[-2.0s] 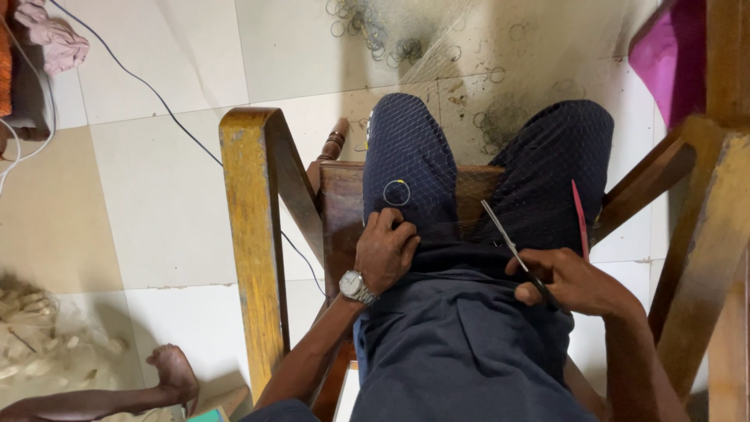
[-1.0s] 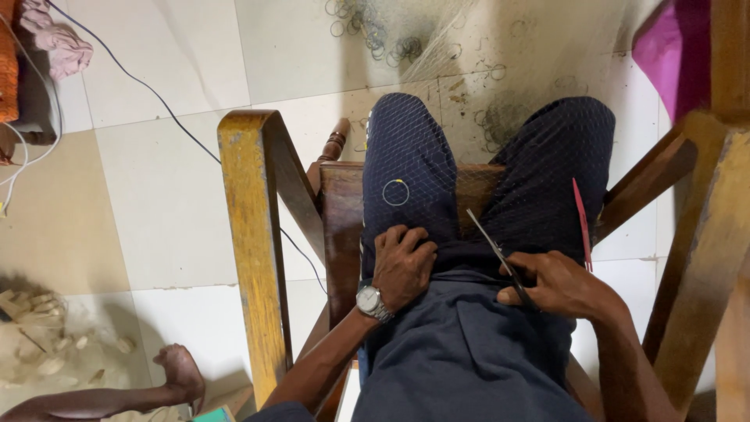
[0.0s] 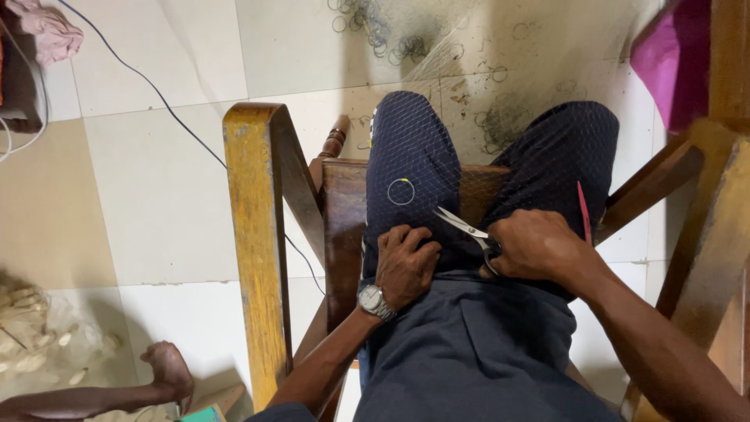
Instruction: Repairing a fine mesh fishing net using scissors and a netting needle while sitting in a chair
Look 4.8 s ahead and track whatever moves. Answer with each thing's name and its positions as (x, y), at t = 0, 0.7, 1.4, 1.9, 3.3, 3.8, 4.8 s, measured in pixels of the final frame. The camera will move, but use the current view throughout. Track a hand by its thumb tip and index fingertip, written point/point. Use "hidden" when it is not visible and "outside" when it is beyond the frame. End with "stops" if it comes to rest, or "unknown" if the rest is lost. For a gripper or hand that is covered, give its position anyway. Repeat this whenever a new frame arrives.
black-handled scissors: (477, 234) (471, 231) (473, 228) (472, 228) (505, 213) (404, 250) (405, 248)
left hand: (438, 254)/(438, 249) (438, 253)/(438, 250) (438, 253)/(438, 251) (439, 253)/(439, 250) (431, 232)/(433, 225) (420, 243)/(432, 242) (427, 247)/(432, 245)
right hand: (492, 265)/(496, 244) (487, 250)/(501, 247) (481, 252)/(497, 237) (489, 249)/(498, 240) (489, 255)/(485, 235) (458, 277)/(447, 243) (442, 210)/(436, 205)

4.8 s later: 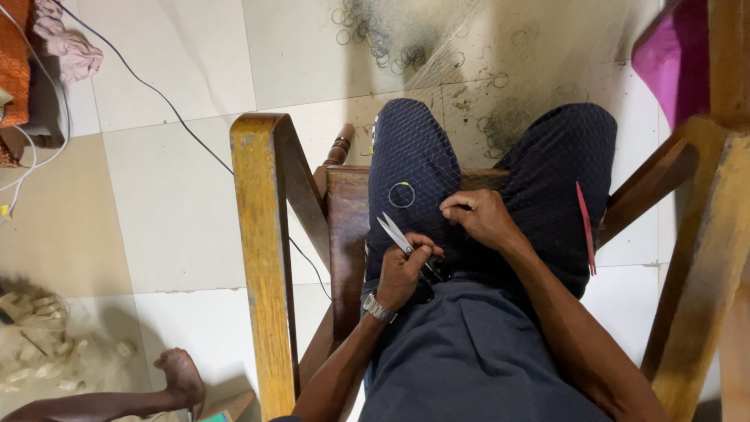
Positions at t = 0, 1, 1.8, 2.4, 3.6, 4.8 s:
black-handled scissors: (408, 249) (408, 249) (406, 246) (410, 234) (408, 227) (402, 228)
left hand: (429, 247)/(434, 245) (431, 247)/(435, 244) (428, 245)/(432, 239) (424, 243)/(431, 231) (423, 237)/(430, 219) (419, 229)/(423, 220)
right hand: (444, 212)/(438, 207) (443, 213)/(440, 212) (447, 218)/(443, 214) (446, 222)/(443, 220) (446, 222)/(442, 220) (419, 274)/(423, 236)

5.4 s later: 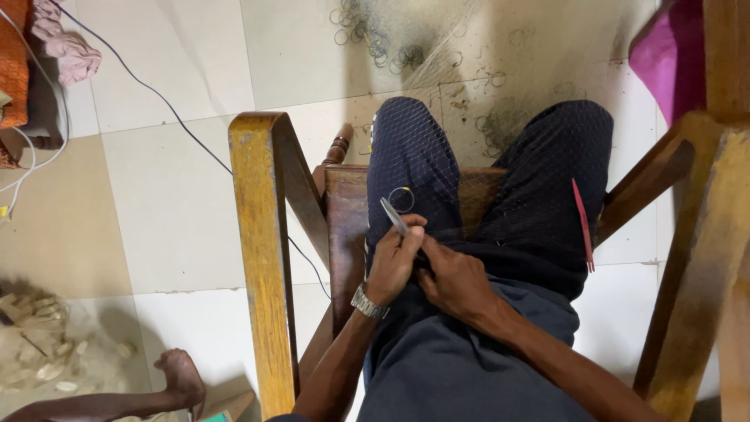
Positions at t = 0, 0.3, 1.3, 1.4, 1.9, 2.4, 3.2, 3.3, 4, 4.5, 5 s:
black-handled scissors: (403, 230) (491, 215) (467, 187) (459, 189) (443, 187) (438, 187) (441, 193) (443, 192) (444, 249) (445, 247) (463, 251)
fine mesh fishing net: (454, 125) (454, 126) (477, 125) (472, 125) (450, 127) (447, 128) (438, 130) (437, 130) (431, 133) (436, 133) (445, 132)
left hand: (416, 229)/(424, 221) (423, 230)/(423, 221) (427, 221)/(424, 209) (427, 222)/(424, 210) (426, 225)/(423, 213) (425, 224)/(424, 214) (432, 229)/(435, 226) stops
right hand: (425, 269)/(415, 231) (475, 251)/(477, 221) (444, 221)/(450, 194) (441, 220)/(447, 194) (436, 216)/(442, 189) (431, 216)/(438, 191) (439, 222)/(445, 199) (441, 222)/(447, 199) (457, 287)/(463, 254) (461, 281)/(459, 250) (470, 286)/(474, 254)

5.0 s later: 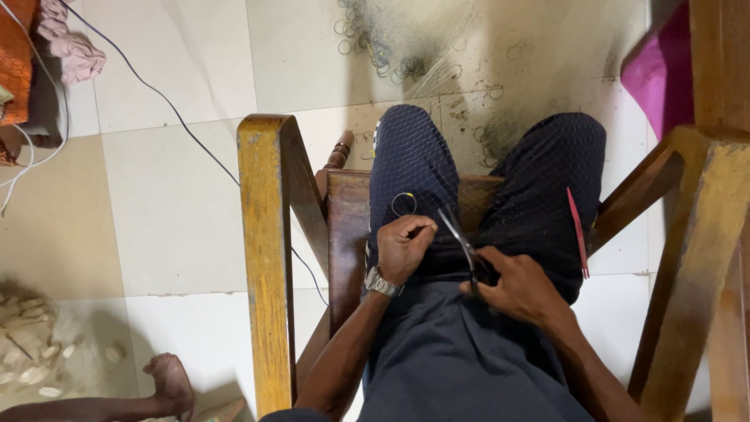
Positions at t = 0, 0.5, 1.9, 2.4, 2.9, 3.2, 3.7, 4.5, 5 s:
black-handled scissors: (466, 249) (451, 246) (361, 215) (351, 211) (351, 216) (351, 237) stops
pink netting needle: (579, 232) (579, 232) (579, 232) (579, 232) (579, 232) (578, 211) (659, 225) (374, 169) (355, 167)
fine mesh fishing net: (454, 132) (455, 131) (535, 99) (535, 99) (535, 99) (535, 99) (510, 86) (507, 82) (504, 79)
left hand: (434, 226)/(435, 225) (433, 226)/(434, 224) (378, 213)/(393, 226) (353, 229)/(344, 223) (357, 232)/(344, 221) (369, 216)/(368, 208) (485, 249)/(488, 241) (490, 230)/(491, 224) (488, 228)/(485, 214)
right hand: (470, 287)/(474, 256) (460, 285)/(461, 254) (492, 257)/(489, 233) unknown

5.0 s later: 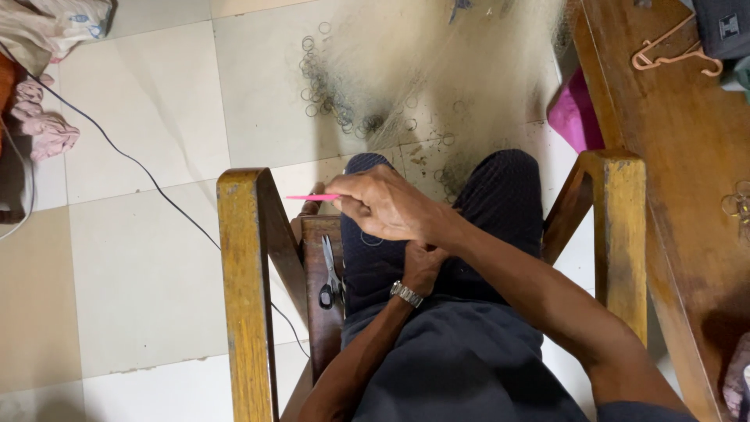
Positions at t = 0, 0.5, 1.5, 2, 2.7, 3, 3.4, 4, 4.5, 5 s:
pink netting needle: (322, 197) (316, 196) (339, 166) (500, 219) (476, 236) (469, 232) (463, 233) (460, 232) (426, 270) (317, 355)
fine mesh fishing net: (436, 122) (428, 124) (422, 125) (409, 126) (414, 126) (415, 126) (411, 127) (405, 126) (400, 125) (411, 127)
left hand: (450, 251)/(447, 239) (454, 265)/(453, 249) (447, 264)/(445, 254) (445, 256)/(445, 246) (432, 233)/(436, 234) (431, 234)/(435, 234) (431, 236)/(435, 237) (428, 237)/(434, 244) (411, 228)/(436, 238) (433, 261)/(429, 253)
right hand: (337, 200)/(337, 209) (334, 196)/(333, 209) (357, 184)/(337, 174) (482, 232)/(469, 228) (495, 237)/(482, 232) (486, 231)/(478, 233) (480, 234)/(469, 231) (461, 239)/(450, 230) (431, 265)/(425, 253) (345, 326)/(333, 333)

